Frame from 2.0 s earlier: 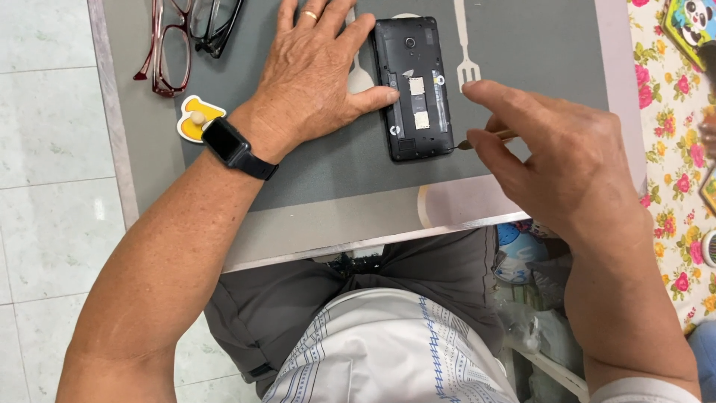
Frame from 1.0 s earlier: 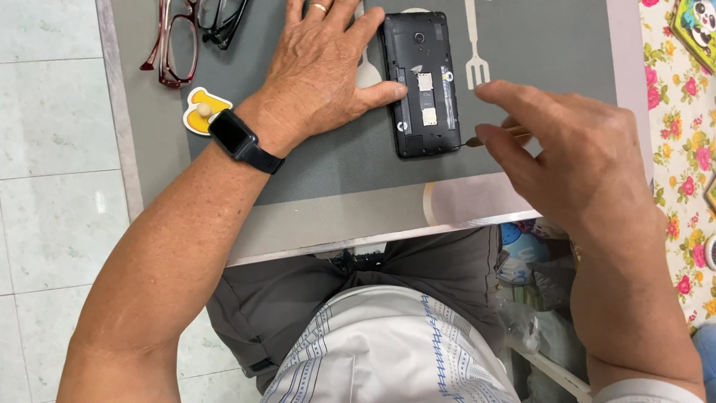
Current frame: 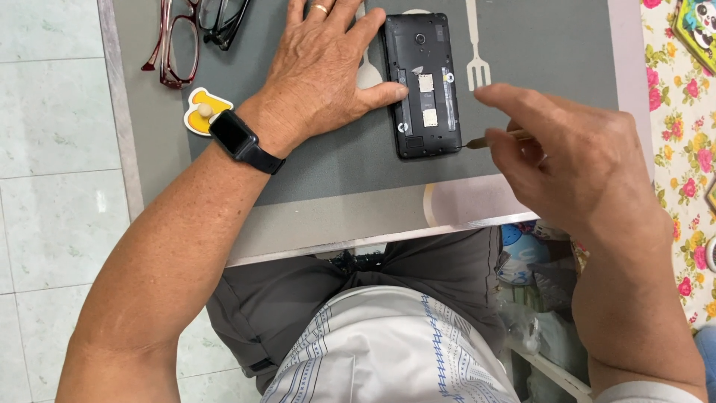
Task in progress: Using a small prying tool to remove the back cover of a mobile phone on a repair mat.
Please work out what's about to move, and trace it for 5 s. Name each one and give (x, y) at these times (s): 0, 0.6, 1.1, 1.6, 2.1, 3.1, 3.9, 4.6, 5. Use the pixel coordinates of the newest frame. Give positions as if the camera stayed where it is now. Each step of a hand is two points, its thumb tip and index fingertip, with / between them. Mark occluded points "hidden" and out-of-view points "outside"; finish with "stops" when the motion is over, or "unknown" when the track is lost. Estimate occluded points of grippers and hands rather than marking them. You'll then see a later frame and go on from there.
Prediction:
small brass screwdriver: (501, 139) (498, 138) (499, 138) (499, 141) (499, 139) (485, 144) (476, 144) (469, 145) (469, 143)
right hand: (505, 126)/(486, 97) (502, 116)/(488, 96) (497, 124)/(483, 90) (493, 119)/(487, 105) (495, 122)/(487, 97) (492, 122)/(480, 106) (485, 127)/(455, 101) (480, 141)/(433, 113) (481, 140)/(434, 107)

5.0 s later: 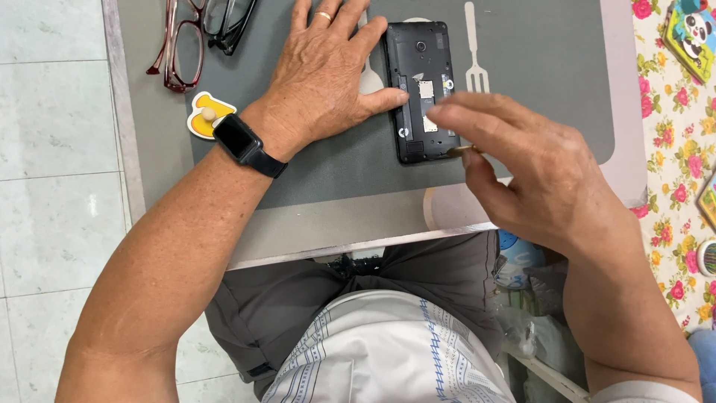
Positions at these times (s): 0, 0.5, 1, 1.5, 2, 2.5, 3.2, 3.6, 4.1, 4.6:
right hand: (481, 146)/(436, 114) (463, 143)/(435, 127) (472, 139)/(449, 106) (482, 153)/(450, 92) (488, 132)/(461, 99) (477, 140)/(455, 105) (476, 118)/(468, 96) (484, 130)/(461, 108) (475, 138)/(453, 111) (477, 145)/(457, 115)

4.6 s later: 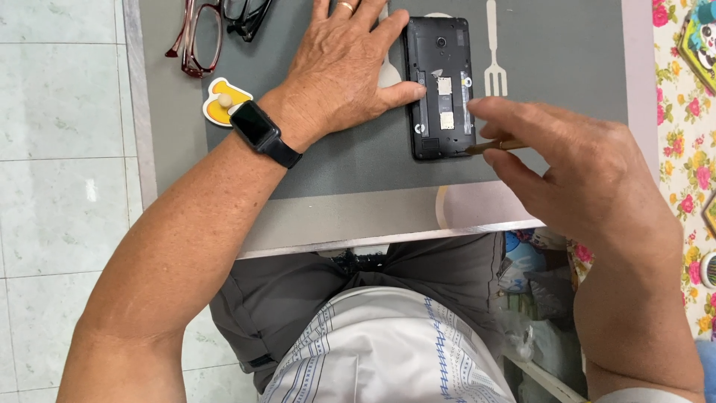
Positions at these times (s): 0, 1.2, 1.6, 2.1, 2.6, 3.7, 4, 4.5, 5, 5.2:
right hand: (497, 144)/(479, 112) (500, 125)/(484, 108) (495, 126)/(485, 113) (499, 137)/(470, 111) (489, 138)/(473, 110) (498, 127)/(482, 125) (499, 129)/(478, 119) (506, 133)/(479, 111) (496, 130)/(479, 120) (501, 135)/(478, 115)

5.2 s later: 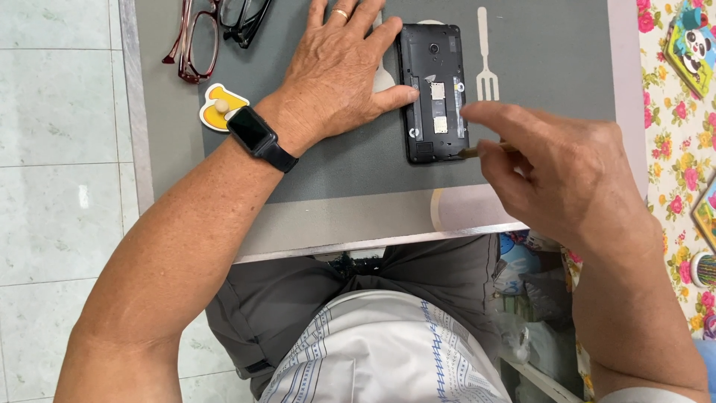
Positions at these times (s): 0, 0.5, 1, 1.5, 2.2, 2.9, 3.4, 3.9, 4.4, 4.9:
right hand: (493, 139)/(470, 119) (484, 137)/(464, 113) (485, 146)/(461, 125) (476, 145)/(466, 117) (476, 141)/(464, 114) (482, 135)/(464, 118) (499, 138)/(469, 110) (493, 134)/(472, 115) (480, 149)/(449, 121) (479, 138)/(465, 116)

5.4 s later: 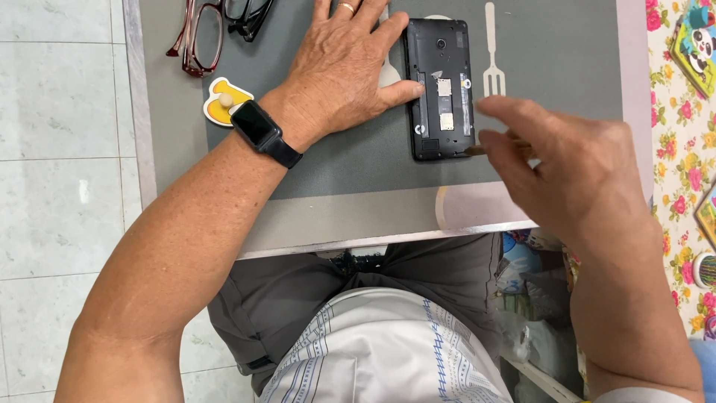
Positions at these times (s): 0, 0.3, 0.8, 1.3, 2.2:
right hand: (493, 132)/(486, 103) (488, 136)/(466, 104) (494, 138)/(478, 105) (490, 143)/(477, 109) (492, 141)/(478, 114)

